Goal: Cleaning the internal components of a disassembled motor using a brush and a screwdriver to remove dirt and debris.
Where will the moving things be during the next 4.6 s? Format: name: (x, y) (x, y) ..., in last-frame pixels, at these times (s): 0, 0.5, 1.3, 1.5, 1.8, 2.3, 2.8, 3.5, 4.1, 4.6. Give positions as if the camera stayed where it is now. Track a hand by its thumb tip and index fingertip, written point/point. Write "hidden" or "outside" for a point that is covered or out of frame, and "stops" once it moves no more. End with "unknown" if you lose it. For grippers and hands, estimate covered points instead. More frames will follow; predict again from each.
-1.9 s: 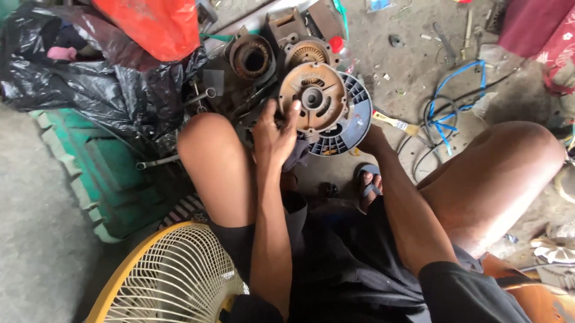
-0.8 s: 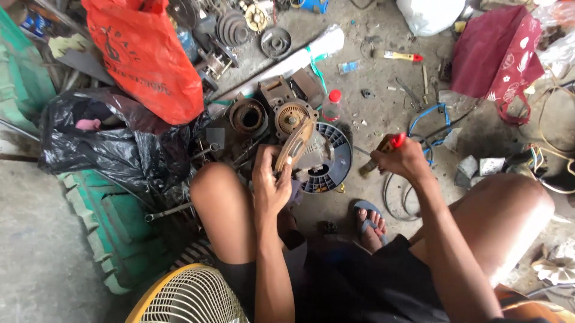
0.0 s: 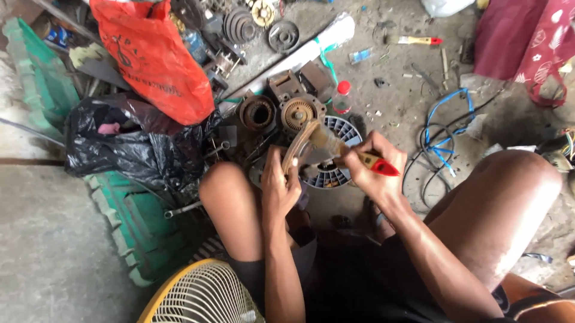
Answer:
rusty round motor end cover: (299, 148) (297, 145) (295, 145) (292, 146) (295, 145) (289, 144) (293, 146) (296, 150) (289, 145) (283, 144)
wooden paintbrush with red tip: (356, 156) (351, 157) (338, 171) (340, 167) (345, 166) (338, 165) (334, 174) (339, 177) (380, 146) (348, 151)
left hand: (294, 162)/(289, 154) (290, 161)/(283, 151) (286, 162)/(279, 152) (287, 161)/(281, 151) (285, 162)/(280, 153) (283, 162)/(277, 155) (285, 159)/(283, 153) (288, 163)/(285, 156) (283, 158)/(279, 156) (294, 157)/(267, 143)
right hand: (349, 156)/(354, 159) (343, 156)/(348, 158) (333, 176)/(338, 176) (330, 173)/(340, 172) (338, 172)/(343, 166) (333, 173)/(335, 163) (321, 177)/(327, 178) (336, 186)/(340, 179) (377, 144)/(387, 145) (340, 151)/(345, 149)

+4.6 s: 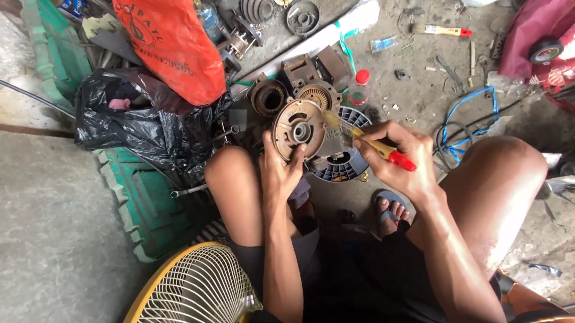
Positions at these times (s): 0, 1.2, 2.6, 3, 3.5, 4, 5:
rusty round motor end cover: (299, 131) (311, 140) (315, 140) (313, 141) (311, 143) (301, 141) (298, 125)
wooden paintbrush with red tip: (370, 143) (362, 147) (360, 149) (358, 161) (366, 157) (378, 136) (355, 144)
left hand: (309, 146)/(282, 129) (306, 142)/(303, 132) (309, 144)/(306, 132) (311, 145)/(305, 130) (325, 151)/(316, 148) (308, 151)/(298, 151) (306, 137)/(296, 124)
right hand: (359, 142)/(365, 140) (359, 154)/(360, 147) (356, 151)/(360, 148) (350, 160)/(356, 160) (359, 154)/(362, 152) (364, 133)/(367, 129) (350, 142)/(343, 137)

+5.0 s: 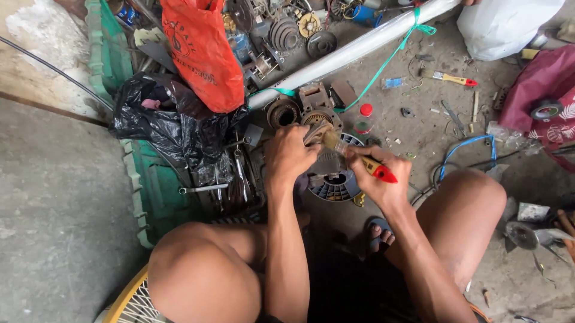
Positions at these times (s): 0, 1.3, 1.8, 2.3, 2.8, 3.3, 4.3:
rusty round motor end cover: (312, 136) (301, 142) (308, 150) (309, 150) (324, 153) (317, 152) (325, 156)
wooden paintbrush with red tip: (360, 158) (415, 143) (393, 168) (415, 152) (377, 166) (358, 167) (369, 170)
left hand: (317, 148)/(310, 135) (301, 141)/(295, 145) (308, 148)/(300, 148) (302, 153)/(287, 140) (307, 160)/(303, 134) (304, 161)/(296, 141) (318, 155)/(304, 137)
right hand: (356, 156)/(350, 151) (399, 132)/(396, 132) (386, 173)/(391, 163) (412, 143)/(409, 150) (370, 165)/(371, 160) (353, 175)/(333, 145) unknown

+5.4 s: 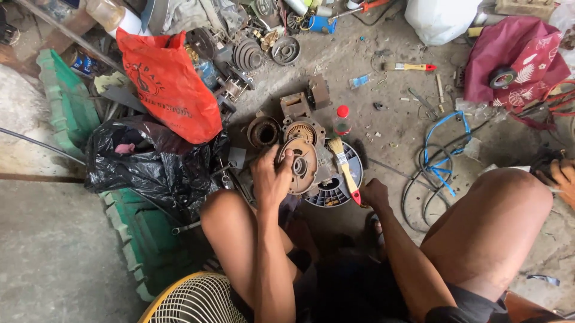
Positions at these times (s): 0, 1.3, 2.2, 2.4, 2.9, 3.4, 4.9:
wire brush with gray and yellow handle: (364, 166) (323, 169) (321, 167) (328, 188) (330, 186) (324, 184) (320, 180)
left hand: (289, 153)/(279, 149) (292, 167)/(268, 143) (287, 165)/(279, 138) (287, 165)/(280, 141) (288, 165)/(279, 145) (288, 167)/(278, 146) (291, 168)/(289, 152)
right hand: (359, 188)/(369, 189) (345, 211)/(336, 184) (344, 206)/(331, 181) (349, 231)/(333, 202) (355, 232)/(337, 200) (353, 225)/(336, 194) (347, 221)/(329, 193)

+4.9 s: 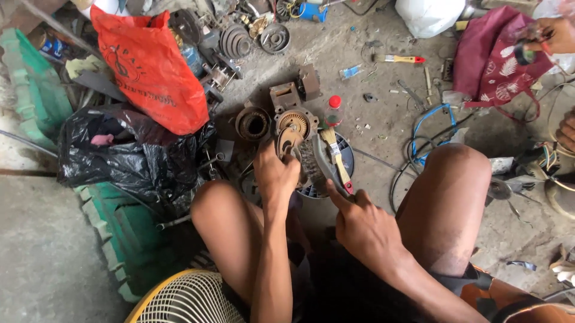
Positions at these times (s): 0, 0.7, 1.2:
wire brush with gray and yellow handle: (323, 170) (330, 164) (327, 159)
left hand: (291, 158)/(287, 141) (289, 156)/(291, 145) (287, 159)/(293, 153)
right hand: (348, 213)/(329, 184) (348, 187)/(351, 161) (338, 190)/(339, 166)

